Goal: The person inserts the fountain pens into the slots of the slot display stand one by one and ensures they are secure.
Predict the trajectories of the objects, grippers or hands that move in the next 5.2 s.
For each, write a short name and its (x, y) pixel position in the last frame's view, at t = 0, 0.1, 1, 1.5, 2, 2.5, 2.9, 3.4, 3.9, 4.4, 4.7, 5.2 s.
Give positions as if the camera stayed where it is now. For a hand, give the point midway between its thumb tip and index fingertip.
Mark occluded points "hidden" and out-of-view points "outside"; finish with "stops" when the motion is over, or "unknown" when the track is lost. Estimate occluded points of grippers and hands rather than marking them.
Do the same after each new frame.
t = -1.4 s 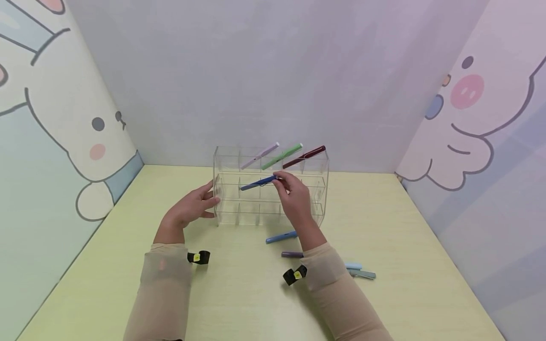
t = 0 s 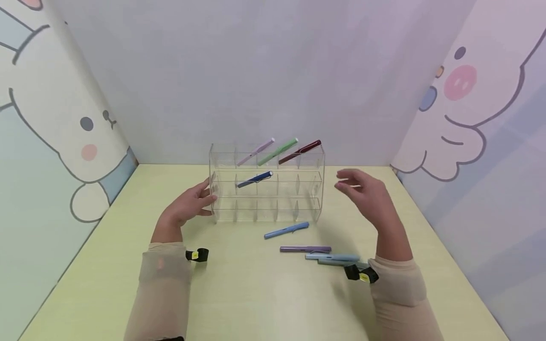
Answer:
purple fountain pen: (305, 249) (305, 249) (305, 249) (306, 249) (304, 239) (300, 221) (309, 187) (297, 173) (285, 177) (278, 179) stops

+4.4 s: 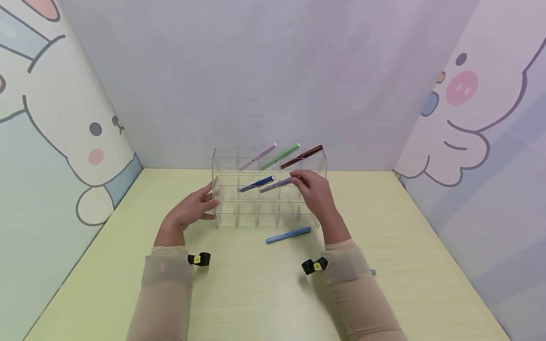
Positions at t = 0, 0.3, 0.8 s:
right hand: (291, 178) (289, 178) (302, 172)

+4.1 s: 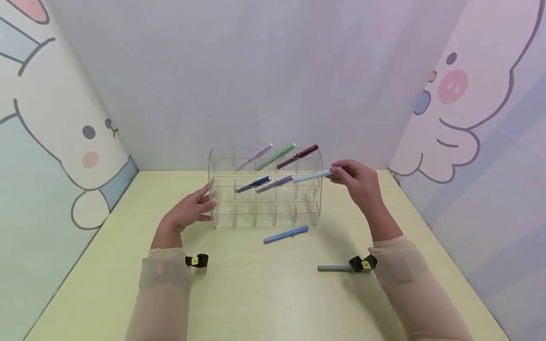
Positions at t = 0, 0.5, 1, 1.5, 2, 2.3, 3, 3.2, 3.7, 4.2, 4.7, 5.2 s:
pale blue fountain pen: (315, 175) (303, 181) (298, 183) stops
gray-green fountain pen: (343, 268) (343, 268) (343, 268) (343, 268) (343, 268) (343, 268) (343, 268) (343, 268) (345, 269) (343, 265) (336, 230) (302, 202)
right hand: (333, 168) (316, 174) (309, 178) (306, 179) (312, 170) (334, 168) (363, 235) (360, 252) (361, 276) (361, 266) (355, 226) (320, 197)

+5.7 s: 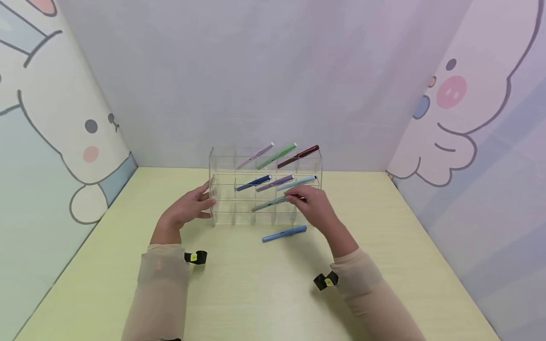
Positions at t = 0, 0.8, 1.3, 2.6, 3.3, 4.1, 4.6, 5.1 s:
gray-green fountain pen: (274, 202) (256, 210) stops
medium blue fountain pen: (284, 233) (284, 233) (284, 233) (284, 233) (286, 232) (293, 222) (303, 200) (290, 205)
right hand: (285, 199) (263, 207) (261, 206) (301, 228) (302, 241) (302, 221) (317, 197) (300, 204)

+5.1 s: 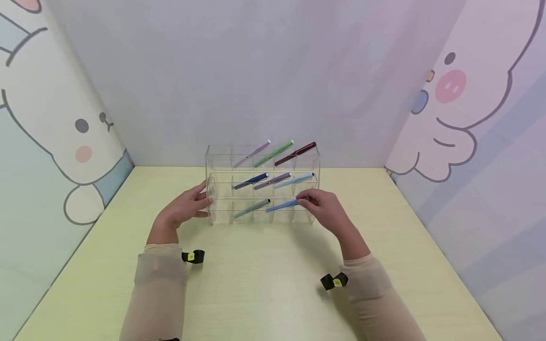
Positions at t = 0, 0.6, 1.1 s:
medium blue fountain pen: (288, 204) (276, 207) (273, 208)
right hand: (298, 202) (284, 208) (281, 209)

